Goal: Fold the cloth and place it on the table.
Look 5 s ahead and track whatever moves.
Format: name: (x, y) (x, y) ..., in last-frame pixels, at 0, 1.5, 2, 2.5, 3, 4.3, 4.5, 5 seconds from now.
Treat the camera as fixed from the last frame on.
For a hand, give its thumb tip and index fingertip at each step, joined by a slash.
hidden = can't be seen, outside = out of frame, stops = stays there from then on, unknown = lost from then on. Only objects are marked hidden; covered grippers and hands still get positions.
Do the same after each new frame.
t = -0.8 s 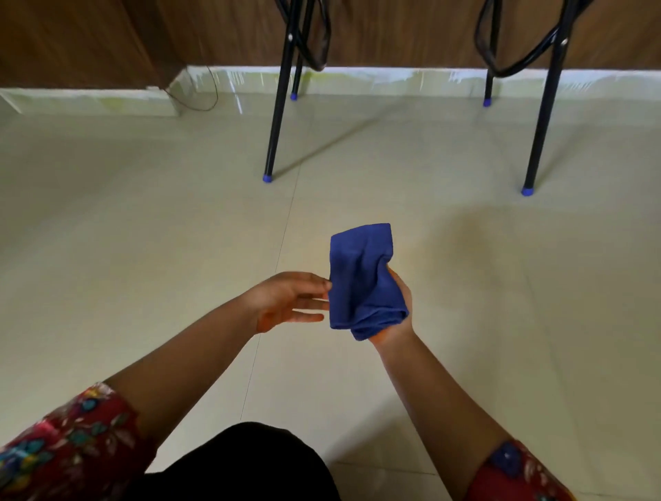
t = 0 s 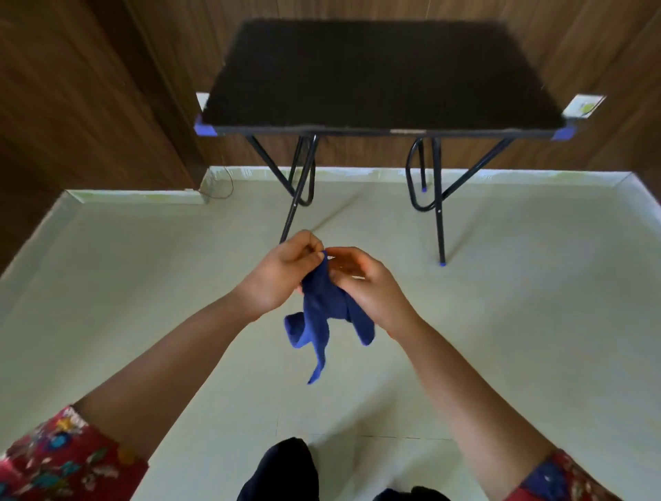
blue cloth: (325, 305) (322, 265) (339, 187) (381, 101) (408, 87) (384, 68) (377, 92) (378, 66)
left hand: (316, 255)/(321, 260) (197, 140)/(195, 156) (218, 141)/(233, 125) (285, 51)/(288, 58) (354, 86)/(338, 70) (357, 37)/(372, 40) (351, 64)/(353, 78) (344, 59)/(349, 43)
right hand: (334, 273)/(323, 257) (464, 217)/(460, 217) (494, 158)/(488, 139) (492, 70)/(470, 88) (494, 62)/(495, 53) (432, 50)/(402, 78) (411, 64)/(400, 70) (404, 58)/(402, 49)

